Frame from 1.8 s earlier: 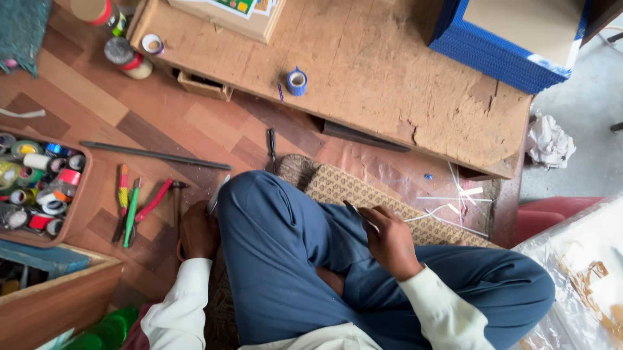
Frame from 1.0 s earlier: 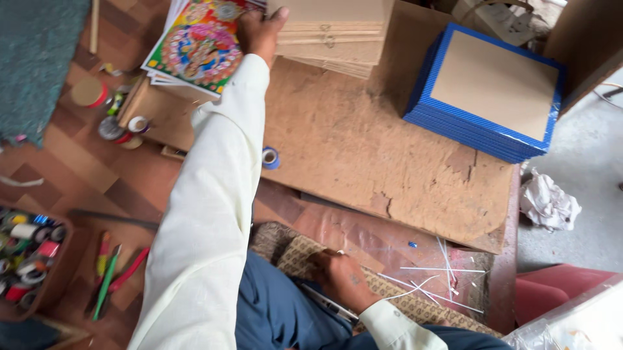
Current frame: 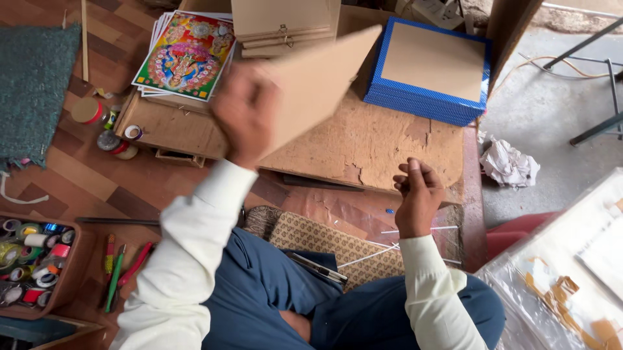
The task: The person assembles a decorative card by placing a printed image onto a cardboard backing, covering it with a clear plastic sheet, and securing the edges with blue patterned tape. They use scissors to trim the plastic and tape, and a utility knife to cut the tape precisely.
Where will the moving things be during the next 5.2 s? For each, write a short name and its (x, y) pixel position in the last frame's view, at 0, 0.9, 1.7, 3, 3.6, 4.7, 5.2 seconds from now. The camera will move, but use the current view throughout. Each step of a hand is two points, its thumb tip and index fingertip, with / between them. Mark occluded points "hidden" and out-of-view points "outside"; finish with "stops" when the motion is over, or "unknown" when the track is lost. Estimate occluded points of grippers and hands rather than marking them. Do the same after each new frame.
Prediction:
brown cardboard backing board: (307, 89) (332, 164) (336, 162) (327, 201) (327, 201) (329, 120) hidden
colorful printed deity picture: (187, 56) (187, 56) (187, 56) (323, 146) (343, 167) (331, 167) (331, 163)
left hand: (273, 87)/(269, 84) (305, 218)/(296, 192) (230, 138)/(219, 131) (315, 82)/(306, 86) (269, 205)/(274, 210) (295, 211)/(284, 199) (300, 214)/(284, 189)
right hand: (413, 165)/(409, 162) (354, 216)/(375, 193) (368, 206)/(386, 196) (355, 206)/(376, 179) (341, 218)/(336, 206) (351, 226)/(367, 203) (349, 223)/(365, 203)

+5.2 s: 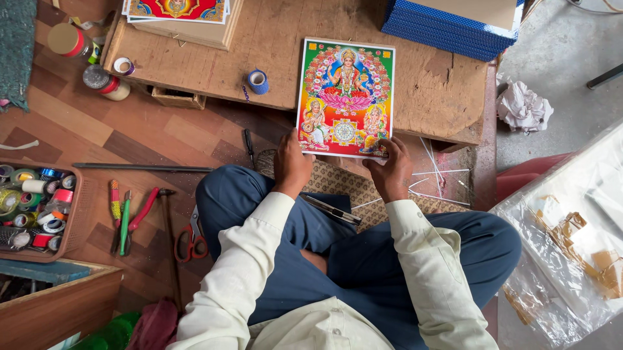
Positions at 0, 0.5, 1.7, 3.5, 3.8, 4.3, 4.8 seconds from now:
colorful printed deity picture: (346, 98) (346, 98) (341, 101) (341, 101) (341, 101) (341, 101) (335, 110)
orange-handled scissors: (192, 235) (192, 235) (199, 201) (360, 176) (376, 210) stops
silver and black utility knife: (331, 210) (331, 210) (331, 183) (451, 115) stops
left hand: (313, 154)/(296, 127) (314, 153)/(298, 128) (198, 218)/(192, 211) (350, 161)/(352, 159) (365, 171)/(368, 181) (328, 153)/(329, 163) (334, 167)/(336, 168)
right hand: (365, 162)/(382, 141) (366, 159)/(378, 140) (331, 192)/(333, 186) (377, 201)/(373, 184) (372, 223)/(362, 207) (368, 220)/(361, 215) (366, 216)/(359, 211)

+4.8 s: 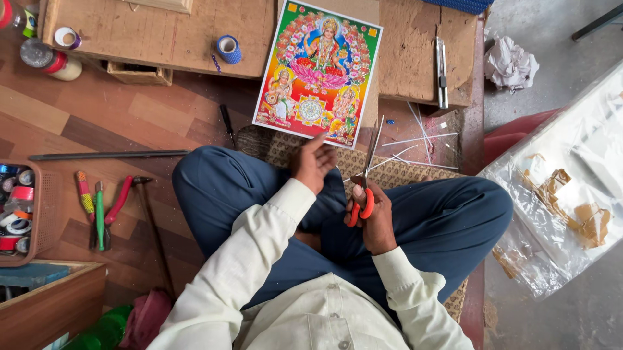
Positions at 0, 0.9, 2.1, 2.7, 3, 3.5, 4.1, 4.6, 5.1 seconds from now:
colorful printed deity picture: (317, 74) (320, 78) (331, 83) (334, 83) (341, 87) (340, 87) (340, 95) (342, 96) (341, 107)
orange-handled scissors: (364, 181) (360, 183) (365, 178) (367, 179) (377, 171) (377, 170) (379, 168) (381, 167) (385, 165)
left hand: (321, 136)/(322, 138) (347, 137)/(348, 133) (352, 144)/(353, 138) (355, 147)/(357, 142) (361, 153)/(362, 145) (360, 154)/(360, 145) (357, 165)/(358, 154) (359, 164)/(359, 156) (354, 177)/(355, 163)
right hand: (357, 185)/(350, 180) (349, 186)/(346, 180) (355, 179)/(351, 178) (351, 181)/(352, 182) (367, 167)/(363, 175) (363, 168)/(363, 169) (373, 156)/(368, 166) (369, 159)/(367, 166) (375, 152)/(373, 157)

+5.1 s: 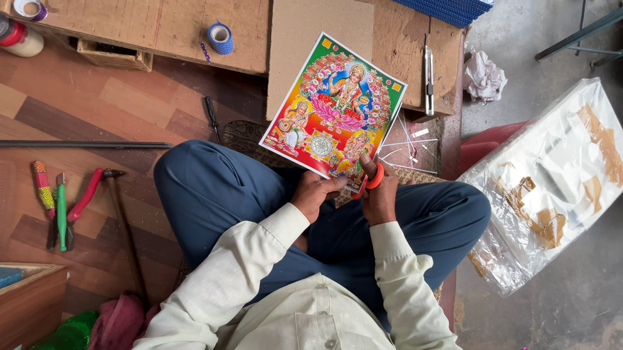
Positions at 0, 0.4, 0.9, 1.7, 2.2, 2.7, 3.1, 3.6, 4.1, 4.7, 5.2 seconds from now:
colorful printed deity picture: (334, 110) (335, 112) (333, 116) (309, 85) (319, 71) (325, 60) (327, 58) (325, 57) (327, 58) (327, 55) (326, 52)
orange-handled scissors: (373, 169) (375, 166) (380, 161) (354, 203) (316, 213) stops
left hand: (343, 180)/(344, 166) (343, 180)/(345, 169) (341, 183)/(342, 172) (333, 150)/(331, 150) (273, 136)/(279, 98) (273, 119)/(278, 89) (287, 127)/(280, 88) (287, 125)/(278, 83) (284, 120)/(275, 105) (291, 119)/(281, 103) (246, 62)/(219, 33)
right hand: (365, 156)/(362, 161) (366, 151)/(363, 158) (370, 146)/(369, 154) (341, 196)/(352, 194) (320, 222)/(325, 196) (350, 133)/(361, 104) (348, 132)/(362, 106) (349, 130)/(362, 106) (352, 130)/(363, 116) (360, 123)/(371, 107) (364, 116)/(374, 99)

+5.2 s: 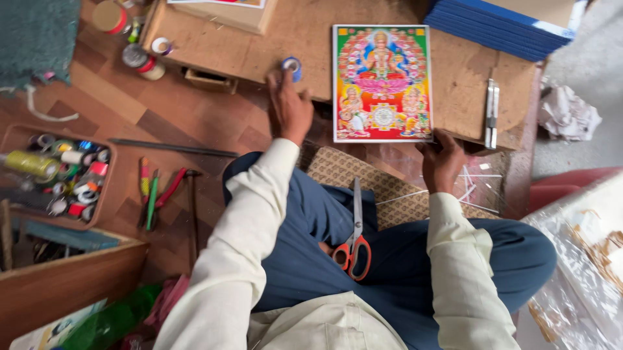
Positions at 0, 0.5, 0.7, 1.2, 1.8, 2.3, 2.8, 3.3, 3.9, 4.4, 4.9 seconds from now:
blue patterned tape roll: (291, 69) (329, 92) (373, 163) (376, 173) (315, 153) (318, 152) (325, 157) (346, 163) (271, 78) (260, 72) (256, 67)
left hand: (310, 90)/(290, 66) (329, 106)/(323, 95) (362, 172)/(367, 161) (372, 185)/(371, 176) (339, 160)/(315, 159) (335, 151)/(328, 146) (342, 167)/(332, 150) (343, 170)/(349, 155) (261, 84)/(276, 66) (245, 74)/(264, 48) (373, 166)/(380, 153)
right hand: (417, 146)/(430, 130) (422, 157)/(435, 148) (412, 167)/(397, 160) (390, 171)/(388, 171) (430, 152)/(429, 154) (434, 149)/(433, 155) (458, 151)/(461, 152) (379, 265)/(389, 257) (393, 214)/(396, 210) (398, 211)/(401, 206) (555, 315)/(565, 318)

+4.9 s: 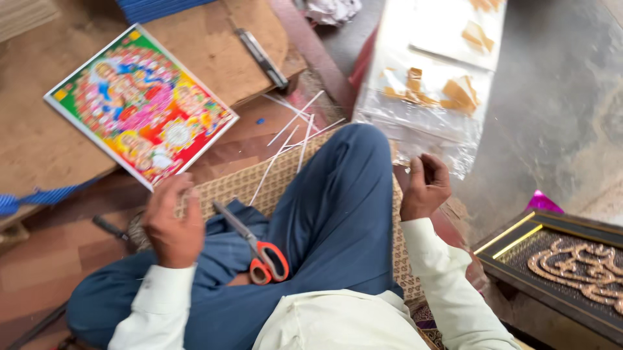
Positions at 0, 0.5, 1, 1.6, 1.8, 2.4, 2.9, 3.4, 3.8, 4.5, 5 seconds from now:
clear plastic sheet: hidden hidden hidden hidden (431, 41) (447, 132) (346, 191) (274, 215) (182, 188) (168, 147) (162, 106)
left hand: (192, 189)/(185, 175) (418, 162)/(425, 145) (439, 139)/(438, 136) (447, 135)/(449, 129) (445, 133)/(449, 125) (454, 135)/(440, 112) (311, 165)/(310, 147) (180, 203)/(166, 168) (128, 255)/(153, 192) (171, 192)/(171, 172) (151, 158)/(133, 152)
right hand: (417, 160)/(424, 156) (436, 166)/(429, 170) (412, 142)/(414, 132) (435, 45)/(444, 40) (439, 58)/(448, 54) (443, 154)/(451, 148) (311, 260)/(290, 248) (306, 184)/(310, 152) (250, 151)/(243, 124) (234, 126)/(222, 107) (197, 81)/(193, 64)

